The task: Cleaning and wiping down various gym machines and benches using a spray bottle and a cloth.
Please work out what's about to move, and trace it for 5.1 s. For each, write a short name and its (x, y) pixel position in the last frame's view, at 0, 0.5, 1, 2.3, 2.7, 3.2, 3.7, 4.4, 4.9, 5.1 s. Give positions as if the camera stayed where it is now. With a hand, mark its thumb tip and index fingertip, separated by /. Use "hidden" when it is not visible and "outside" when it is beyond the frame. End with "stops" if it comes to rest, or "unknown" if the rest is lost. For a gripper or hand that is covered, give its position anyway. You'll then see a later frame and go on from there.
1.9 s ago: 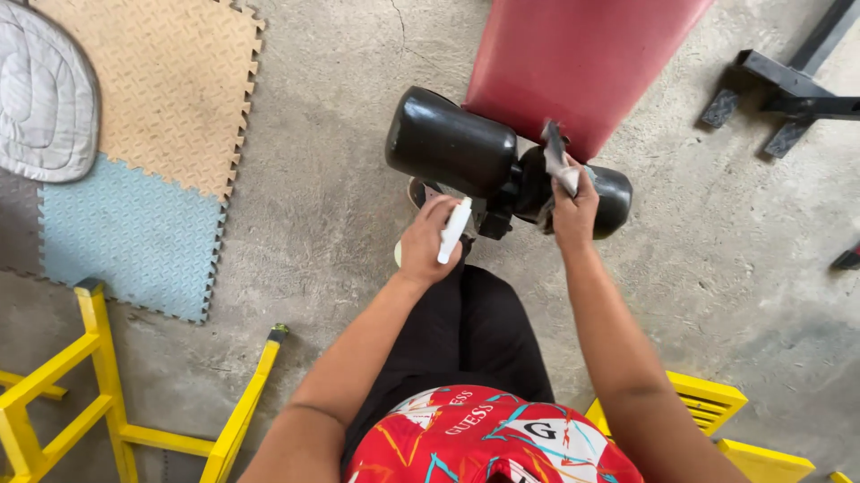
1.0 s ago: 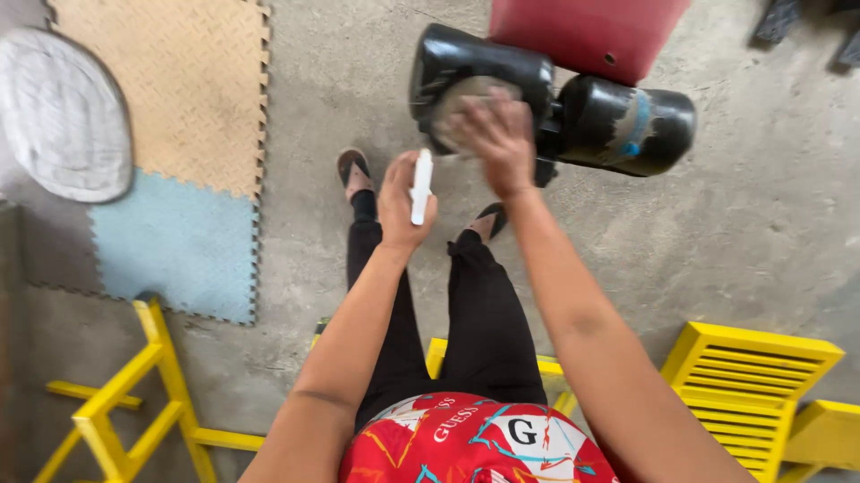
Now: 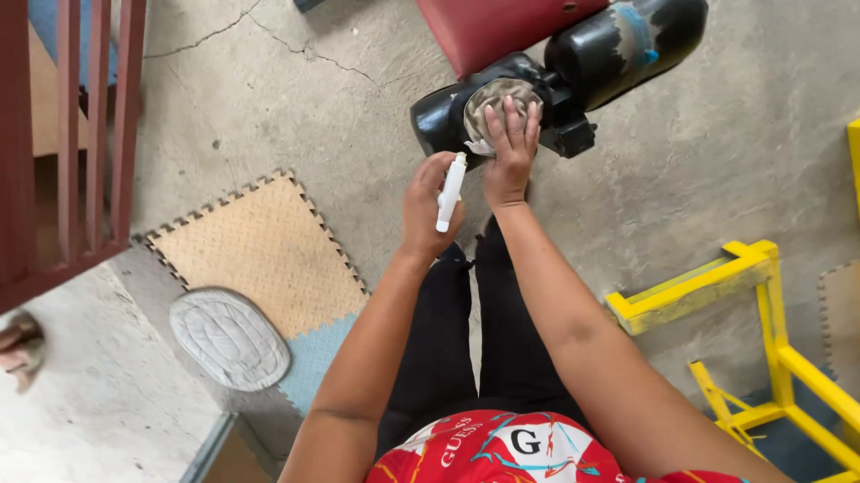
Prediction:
white and yellow spray bottle: (450, 197) (491, 168) (502, 152) (467, 164) (435, 162) (391, 122) (390, 106) (422, 155) (546, 173) (569, 164)
grey and black cleaning cloth: (497, 113) (530, 78) (513, 155) (501, 170) (442, 185) (408, 149) (510, 92) (436, 125) (575, 129) (572, 116)
left hand: (453, 197)/(458, 158) (494, 164)/(506, 123) (508, 155)/(520, 111) (466, 169)/(504, 142) (435, 170)/(465, 143) (393, 129)/(420, 94) (393, 116)/(420, 75) (423, 160)/(460, 121) (547, 179)/(578, 152) (566, 165)/(596, 138)
right hand: (511, 126)/(499, 98) (530, 98)/(545, 69) (516, 150)/(507, 146) (484, 169)/(489, 159) (450, 174)/(445, 148) (432, 161)/(432, 136) (495, 127)/(516, 123) (424, 153)/(417, 151) (559, 142)/(587, 121) (576, 129)/(593, 126)

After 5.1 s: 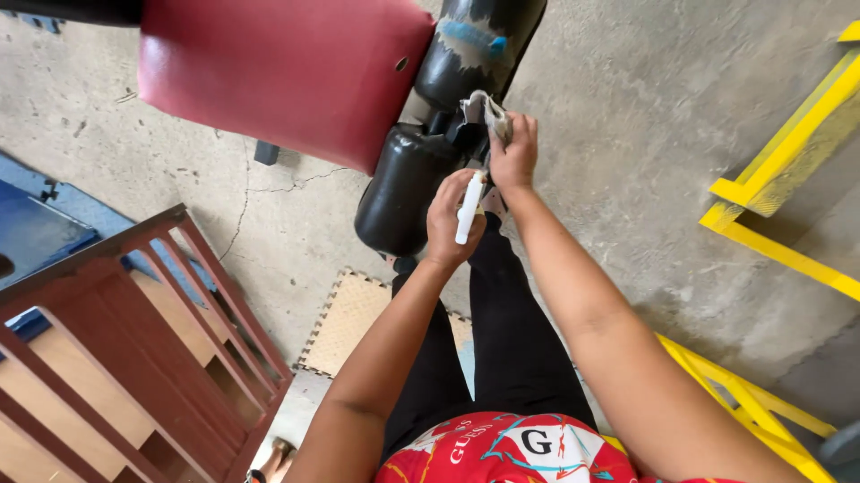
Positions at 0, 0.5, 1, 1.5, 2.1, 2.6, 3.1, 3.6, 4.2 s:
white and yellow spray bottle: (470, 211) (460, 194) (443, 223) (366, 269) (230, 415) (21, 475) outside outside outside
grey and black cleaning cloth: (482, 121) (443, 68) (433, 146) (368, 208) (175, 319) outside outside outside outside
left hand: (471, 210)/(476, 174) (470, 190)/(456, 151) (452, 217)/(426, 184) (375, 264)/(344, 242) (234, 407)/(198, 392) (1, 465)/outside (10, 478)/outside outside outside
right hand: (494, 127)/(507, 114) (449, 89)/(437, 57) (446, 166)/(430, 141) (389, 220)/(372, 204) (201, 319)/(180, 326) outside outside outside outside

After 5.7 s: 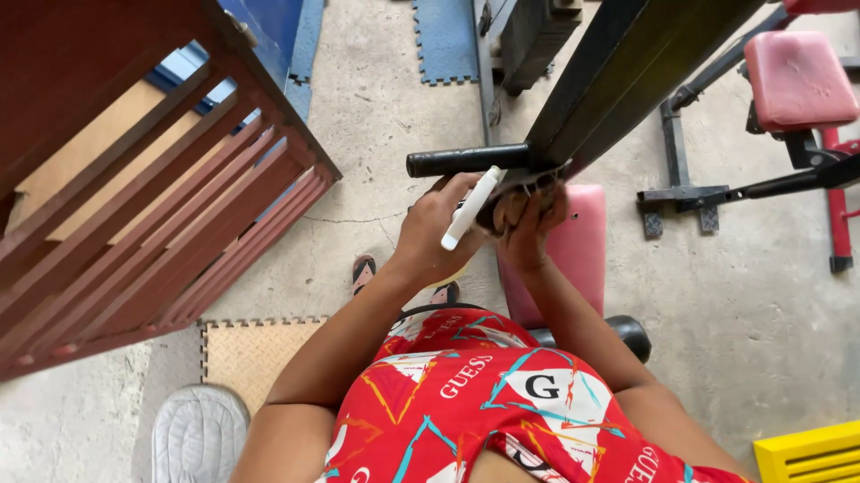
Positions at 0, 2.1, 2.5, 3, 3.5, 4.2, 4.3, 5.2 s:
white and yellow spray bottle: (469, 219) (435, 76) (447, 63) (461, 103) (495, 97) (516, 50) (483, 92) (484, 56)
grey and black cleaning cloth: (527, 190) hidden (656, 114) (730, 51) outside outside (572, 35) (725, 99)
left hand: (482, 233)/(483, 179) (455, 80)/(500, 46) (457, 56)/outside (473, 96)/(504, 20) (508, 91)/(537, 7) (532, 57)/outside (526, 56)/outside (510, 59)/outside

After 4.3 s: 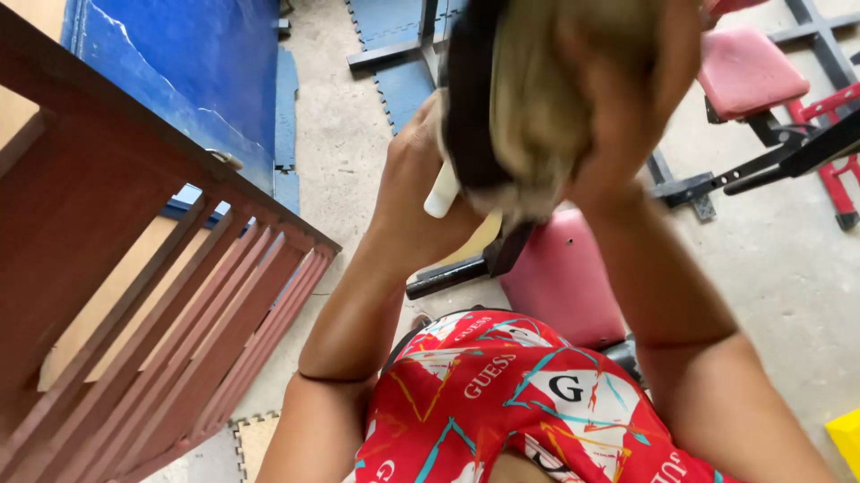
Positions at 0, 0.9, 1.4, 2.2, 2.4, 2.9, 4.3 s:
white and yellow spray bottle: (457, 215) (450, 190) (467, 258) (635, 176) (652, 108) (587, 80) (663, 70)
grey and black cleaning cloth: (524, 107) (672, 155) (501, 115) (669, 84) (712, 9) (606, 59) (695, 15)
left hand: (486, 175)/(498, 108) (473, 185)/(477, 108) (487, 272)/(530, 215) (647, 168)/(650, 144) (661, 102)/(654, 54) (597, 63)/(574, 30) (677, 61)/(672, 18)
right hand: (607, 125)/(593, 94) (618, 132)/(602, 106) (495, 151)/(508, 119) (708, 96)/(665, 80) (708, 1)/outside (577, 88)/(583, 59) (657, 51)/(644, 47)

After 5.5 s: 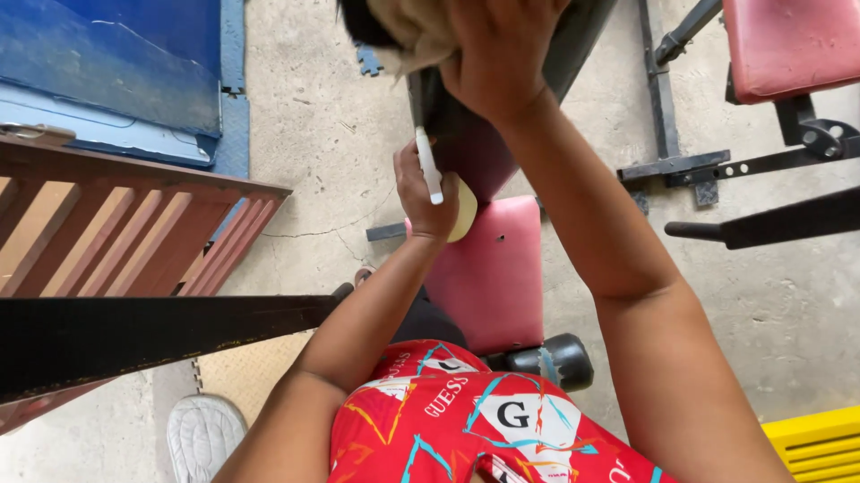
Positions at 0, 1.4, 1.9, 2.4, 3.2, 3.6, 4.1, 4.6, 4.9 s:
white and yellow spray bottle: (441, 185) (467, 230) (469, 217) (482, 218) (441, 236) (435, 228) (417, 250) (414, 245) (423, 243)
grey and black cleaning cloth: (400, 30) (515, 138) (551, 140) (539, 118) (473, 173) (506, 197) (448, 188) (417, 140) (434, 182)
left hand: (444, 175)/(424, 140) (481, 212)/(480, 191) (483, 210)/(480, 173) (490, 214)/(494, 185) (457, 217)/(453, 198) (443, 224)/(437, 200) (424, 243)/(422, 220) (427, 234)/(424, 213) (428, 234)/(424, 212)
right hand: (456, 48)/outside (504, 160)/(500, 135) (527, 153)/(528, 143) (548, 116)/(564, 95) (484, 195)/(480, 194) (493, 194)/(482, 193) (441, 194)/(450, 180) (422, 164)/(427, 142) (422, 194)/(415, 176)

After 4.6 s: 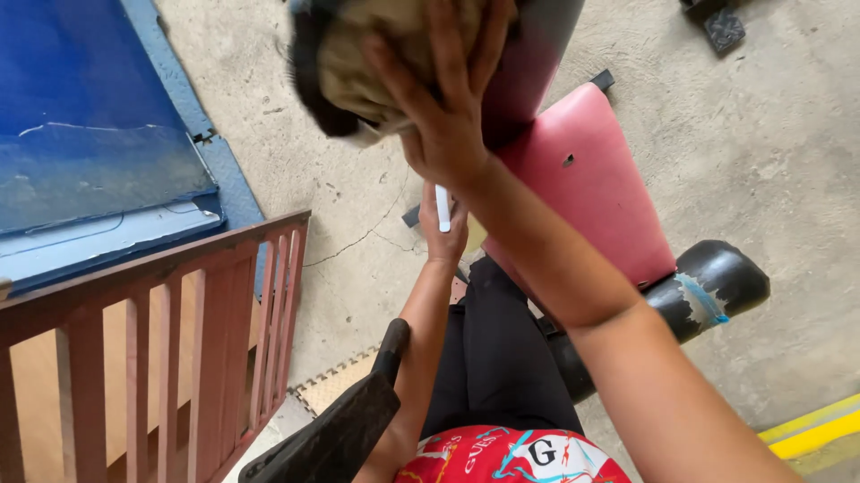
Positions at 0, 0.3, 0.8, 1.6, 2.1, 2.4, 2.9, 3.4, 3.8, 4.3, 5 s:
white and yellow spray bottle: (451, 219) (463, 210) (491, 227) (489, 153) outside outside hidden outside (443, 140) outside (530, 441)
grey and black cleaning cloth: (376, 64) (439, 122) (442, 85) outside outside hidden outside outside outside outside (619, 35)
left hand: (463, 197)/(446, 172) (464, 195)/(445, 170) (494, 208)/(466, 181) (490, 133)/(435, 90) outside unknown
right hand: (405, 101)/(393, 55) (431, 148)/(410, 127) (441, 114)/(420, 103) outside outside unknown

